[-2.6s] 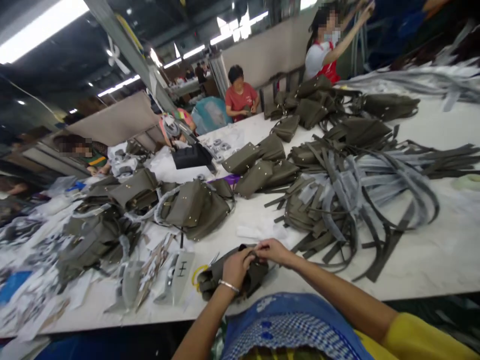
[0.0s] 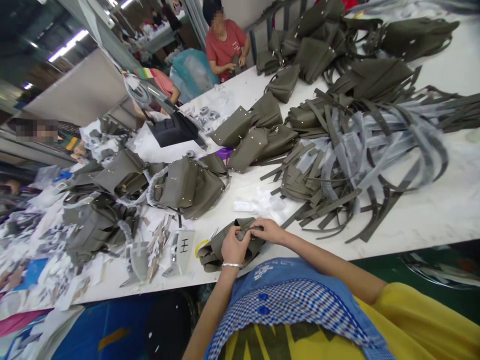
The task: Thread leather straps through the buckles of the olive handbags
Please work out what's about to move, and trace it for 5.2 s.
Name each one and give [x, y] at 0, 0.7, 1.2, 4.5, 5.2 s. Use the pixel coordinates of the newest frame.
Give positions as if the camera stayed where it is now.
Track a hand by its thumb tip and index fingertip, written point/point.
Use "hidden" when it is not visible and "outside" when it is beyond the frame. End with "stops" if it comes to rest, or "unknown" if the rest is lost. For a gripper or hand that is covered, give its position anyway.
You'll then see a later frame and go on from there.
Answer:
olive leather handbag: [225, 246] [225, 244] [226, 244] [220, 254] [205, 264]
olive leather strap with plastic wrap: [247, 233] [244, 232] [245, 233] [99, 311] [196, 246]
left hand: [249, 232]/[242, 230] [247, 232]/[243, 229] [246, 234]/[243, 230] [209, 264]/[208, 256] [190, 267]/[196, 262]
right hand: [252, 232]/[250, 232] [253, 230]/[251, 229] [251, 232]/[251, 231] outside/[30, 249] [192, 255]/[198, 254]

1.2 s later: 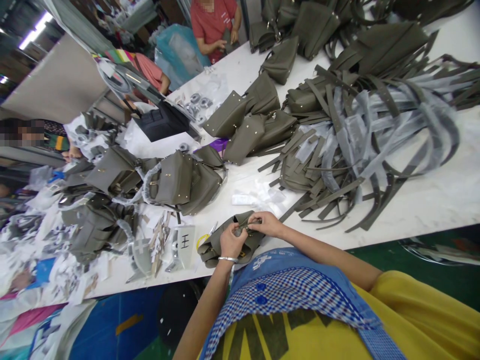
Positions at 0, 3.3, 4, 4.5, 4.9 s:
olive leather handbag: [225, 241] [219, 251] [205, 263] [202, 267] [203, 263]
olive leather strap with plastic wrap: [244, 228] [69, 352] [194, 246] [190, 243] [189, 256]
left hand: [245, 230]/[242, 225] [209, 261]/[208, 253] [191, 265]/[196, 259] [192, 266]/[188, 251] [181, 259]/[185, 243]

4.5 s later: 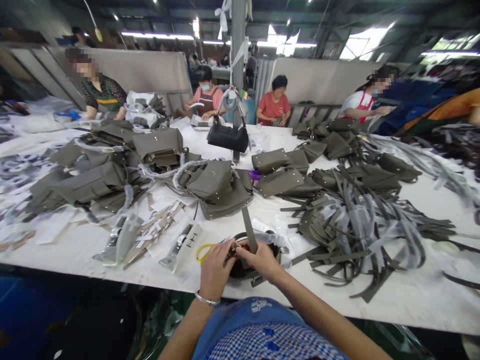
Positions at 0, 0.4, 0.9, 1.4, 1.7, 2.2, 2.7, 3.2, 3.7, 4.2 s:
olive leather handbag: [251, 260] [242, 260] [248, 264] [266, 257] [253, 263] [249, 261] [247, 261] [246, 261] [244, 262] [248, 265]
olive leather strap with plastic wrap: [250, 232] [245, 243] [236, 247] [234, 244] [271, 219] [272, 228] [272, 232] [272, 230] stops
left hand: [235, 257]/[236, 241] [224, 246]/[225, 235] [237, 253]/[241, 244] [244, 258]/[249, 255] [249, 255]/[250, 252] [248, 251]/[248, 239] [243, 245]/[245, 238] [243, 243]/[247, 238] [244, 244]/[247, 237] [240, 244]/[241, 242]
right hand: [239, 248]/[237, 251] [254, 245]/[251, 258] [245, 250]/[245, 262] [231, 251]/[226, 239] [286, 197]/[268, 195] [254, 236]/[249, 239] [253, 238]/[248, 242] [253, 236]/[251, 245] [246, 243]/[242, 243] [282, 220]/[276, 223]

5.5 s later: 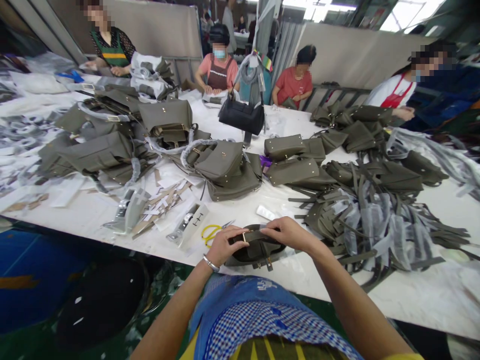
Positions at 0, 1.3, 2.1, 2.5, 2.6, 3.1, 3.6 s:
olive leather handbag: [253, 248] [245, 246] [244, 240] [255, 238] [257, 238] [256, 239] [250, 240]
olive leather strap with plastic wrap: [259, 234] [233, 237] [237, 203] [264, 188] [267, 189] [271, 210] [250, 231]
left hand: [248, 244]/[249, 232] [204, 240]/[202, 244] [208, 208]/[210, 206] [252, 229]/[250, 217] [251, 228]/[250, 218] [235, 236]/[234, 226] [235, 237]/[234, 228]
right hand: [262, 231]/[268, 241] [250, 240]/[250, 232] [248, 223]/[246, 221] [258, 215]/[259, 212] [260, 213]/[263, 213] [290, 195]/[287, 198] [256, 222]/[264, 234]

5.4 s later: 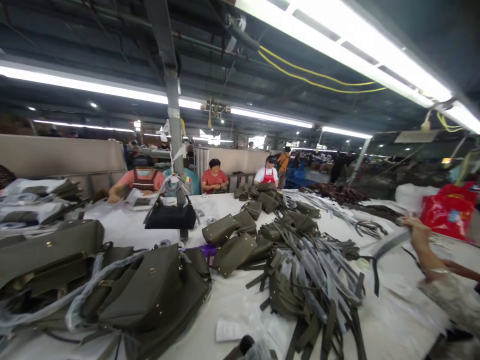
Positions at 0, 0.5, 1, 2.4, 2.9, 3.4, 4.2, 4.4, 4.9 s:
olive leather handbag: [240, 353] [253, 349] outside outside outside outside outside outside outside
olive leather strap with plastic wrap: [259, 352] [265, 347] outside outside [243, 359] [242, 358] [237, 355] [235, 351] [227, 344]
right hand: [385, 239]/[396, 268] [261, 333]/[259, 338] outside [241, 329]/[238, 333] [260, 309]/[246, 317] outside outside outside outside

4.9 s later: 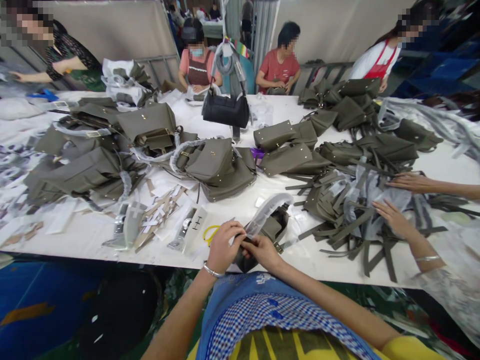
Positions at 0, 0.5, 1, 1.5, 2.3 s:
olive leather handbag: [264, 236] [261, 237] [252, 240] [257, 236] [257, 237]
olive leather strap with plastic wrap: [266, 211] [265, 219] [275, 208] [284, 208] [284, 210]
left hand: [244, 236]/[248, 236] [233, 253]/[233, 246] [244, 240]/[245, 239] [253, 237]/[254, 237] [252, 241]/[251, 235]
right hand: [240, 243]/[241, 250] [236, 256]/[238, 247] [251, 241]/[250, 241] [258, 241]/[253, 238] [258, 240]/[254, 238]

